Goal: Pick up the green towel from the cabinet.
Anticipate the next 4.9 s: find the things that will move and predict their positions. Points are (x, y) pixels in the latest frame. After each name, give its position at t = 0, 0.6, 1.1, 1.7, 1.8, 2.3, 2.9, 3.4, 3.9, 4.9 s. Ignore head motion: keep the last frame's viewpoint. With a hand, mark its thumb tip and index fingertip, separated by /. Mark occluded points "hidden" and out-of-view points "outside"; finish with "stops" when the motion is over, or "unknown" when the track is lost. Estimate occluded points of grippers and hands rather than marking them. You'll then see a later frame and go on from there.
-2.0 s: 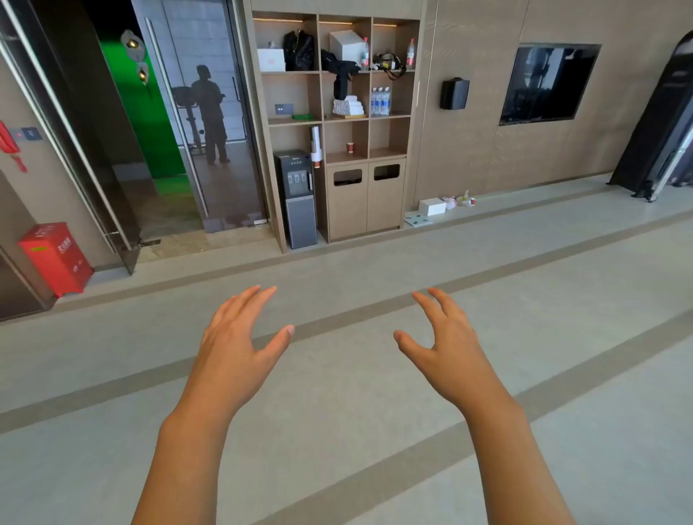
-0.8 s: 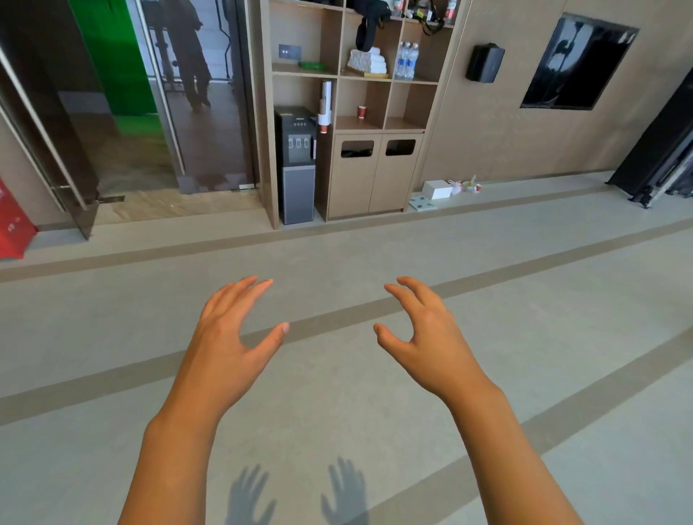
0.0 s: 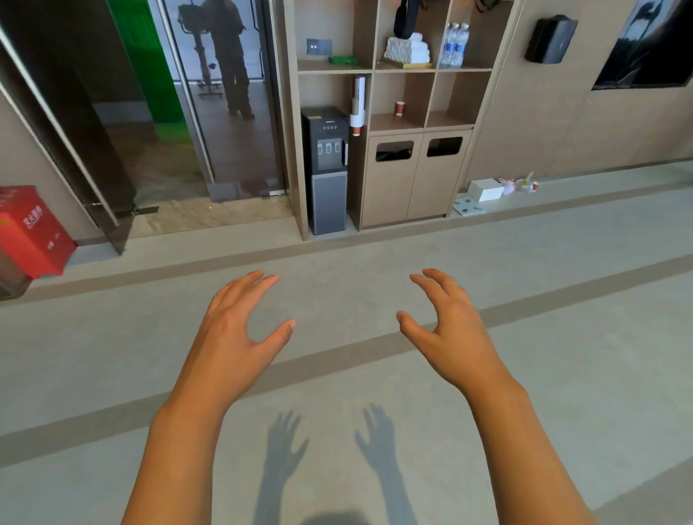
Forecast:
left hand: (288, 323)/(276, 276) (333, 219)/(325, 198) (329, 164)/(324, 155) (329, 128)/(327, 120) (331, 125)/(328, 117) (359, 103)/(355, 96) (360, 88)/(356, 87) (332, 77)/(331, 72) (324, 76)/(323, 72) (335, 51)/(334, 46)
right hand: (401, 310)/(412, 273) (407, 222)/(414, 200) (382, 179)/(390, 165) (367, 139)/(375, 124) (367, 136)/(376, 122) (389, 115)/(395, 103) (387, 101)/(392, 93) (357, 84)/(363, 76) (346, 78)/(349, 71) (343, 55)/(343, 49)

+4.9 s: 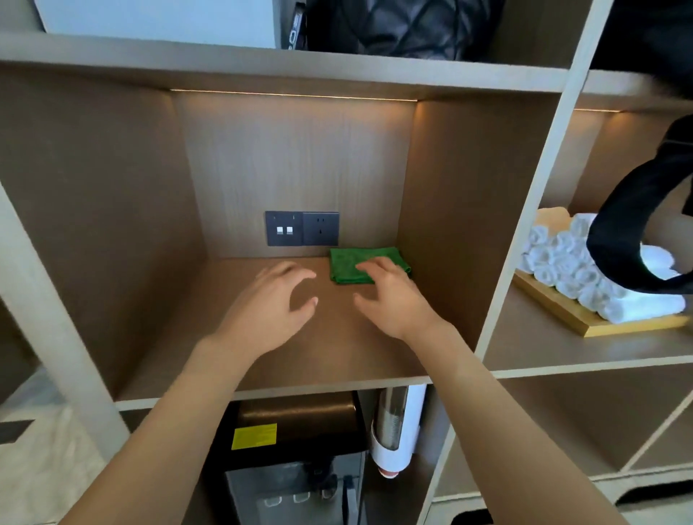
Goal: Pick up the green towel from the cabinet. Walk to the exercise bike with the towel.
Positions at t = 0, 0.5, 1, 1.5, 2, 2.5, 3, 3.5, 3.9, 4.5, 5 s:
green towel: (367, 263) (370, 262) (369, 267) (373, 289) (354, 328) (351, 339) (353, 371) (342, 395) outside outside hidden
left hand: (317, 296)/(316, 269) (326, 281)/(327, 260) (331, 286)/(328, 274) (347, 301)/(341, 289) (335, 327)/(329, 323) (329, 338)/(332, 322) (327, 381)/(320, 359) (317, 425)/(307, 403) outside unknown
right hand: (356, 295)/(360, 264) (346, 281)/(354, 261) (340, 288)/(351, 269) (344, 314)/(351, 291) (353, 328)/(353, 306) (349, 337)/(349, 309) (348, 383)/(348, 349) (352, 417)/(344, 387) outside/(239, 498) outside unknown

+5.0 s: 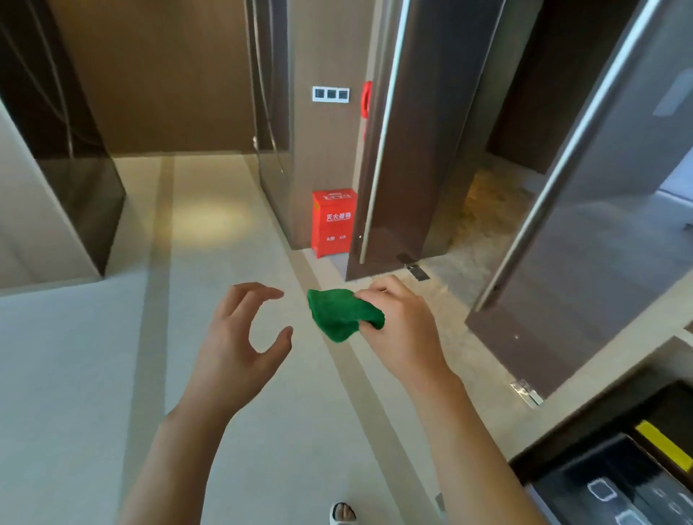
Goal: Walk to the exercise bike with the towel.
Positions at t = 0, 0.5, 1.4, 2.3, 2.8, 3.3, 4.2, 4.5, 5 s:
green towel: (343, 313) (263, 282) (169, 315) outside outside outside outside outside outside
left hand: (288, 333)/(283, 300) (259, 300)/(251, 271) (140, 348)/(136, 325) outside outside outside outside unknown
right hand: (369, 322)/(356, 298) (278, 286)/(265, 268) (200, 308)/(189, 297) outside outside outside outside outside outside

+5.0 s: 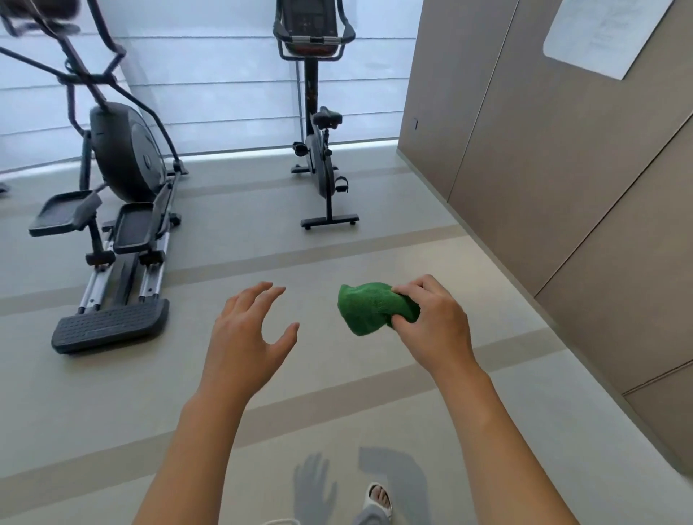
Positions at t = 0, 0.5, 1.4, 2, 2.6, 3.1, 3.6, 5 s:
green towel: (374, 306) (411, 233) (361, 150) (298, 133) (316, 103) (331, 94) (313, 85) (331, 72)
left hand: (295, 325)/(281, 288) (360, 234)/(349, 207) (318, 144)/(314, 127) (263, 134)/(255, 119) (300, 102)/(293, 91) (326, 91)/(322, 85) (307, 80)/(306, 75) (326, 67)/(331, 59)
right hand: (395, 318)/(393, 292) (427, 240)/(426, 221) (373, 156)/(371, 141) (308, 136)/(304, 123) (325, 105)/(322, 95) (338, 101)/(336, 93) (321, 90)/(320, 82) (331, 82)/(333, 72)

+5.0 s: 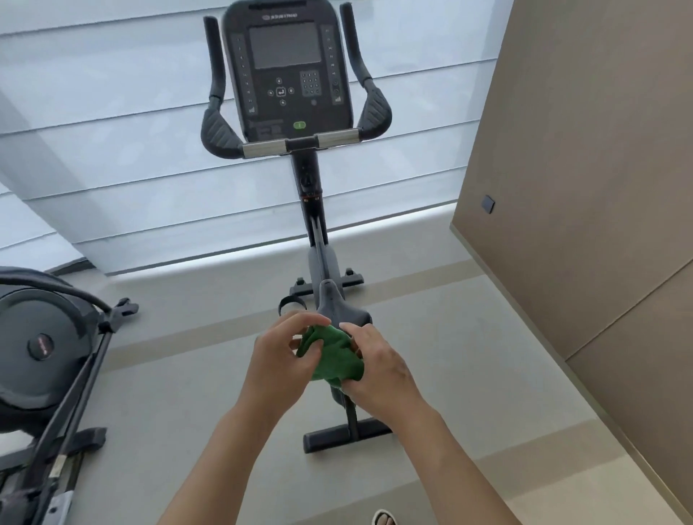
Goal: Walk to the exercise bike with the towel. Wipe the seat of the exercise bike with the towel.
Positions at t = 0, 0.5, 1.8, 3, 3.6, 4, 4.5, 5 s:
green towel: (331, 354) (343, 331) (333, 311) (341, 313) (330, 295) (352, 318) (334, 295) (355, 314)
left hand: (312, 345)/(330, 327) (320, 312)/(336, 294) (306, 318)/(306, 302) (310, 335)/(301, 318) (312, 336)/(302, 321) stops
right hand: (335, 376)/(341, 324) (366, 331)/(360, 319) (316, 322)/(332, 306) (328, 322)/(327, 304) (314, 295)/(318, 277) (341, 323)/(342, 302) (317, 288)/(330, 273) (336, 330)/(338, 308)

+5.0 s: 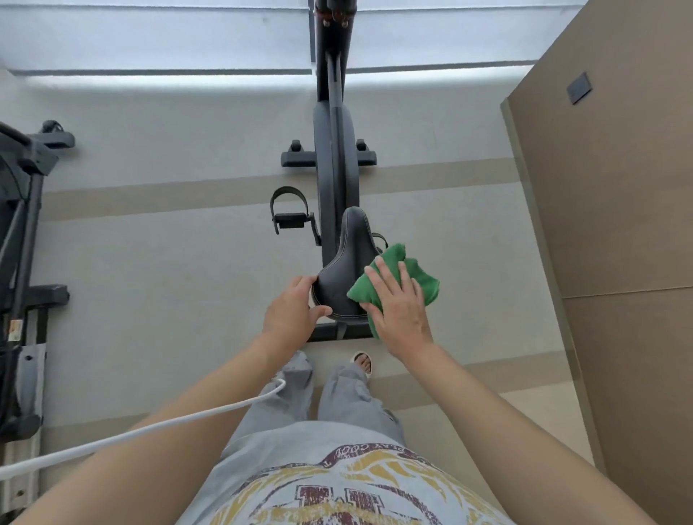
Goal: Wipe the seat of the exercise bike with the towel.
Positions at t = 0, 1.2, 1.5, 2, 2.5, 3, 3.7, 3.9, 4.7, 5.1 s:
green towel: (395, 286) (388, 282) (371, 249) (359, 232) (369, 241) (357, 212) (369, 271) (371, 271) (388, 283) (395, 282)
right hand: (364, 303)/(371, 268) (358, 296)/(373, 263) (339, 229)/(367, 214) (336, 220)/(357, 199) (336, 232)/(353, 208) (341, 209)/(336, 190) (351, 267)/(382, 233) (333, 255)/(378, 230) (357, 264)/(377, 237) (372, 256)/(385, 256)

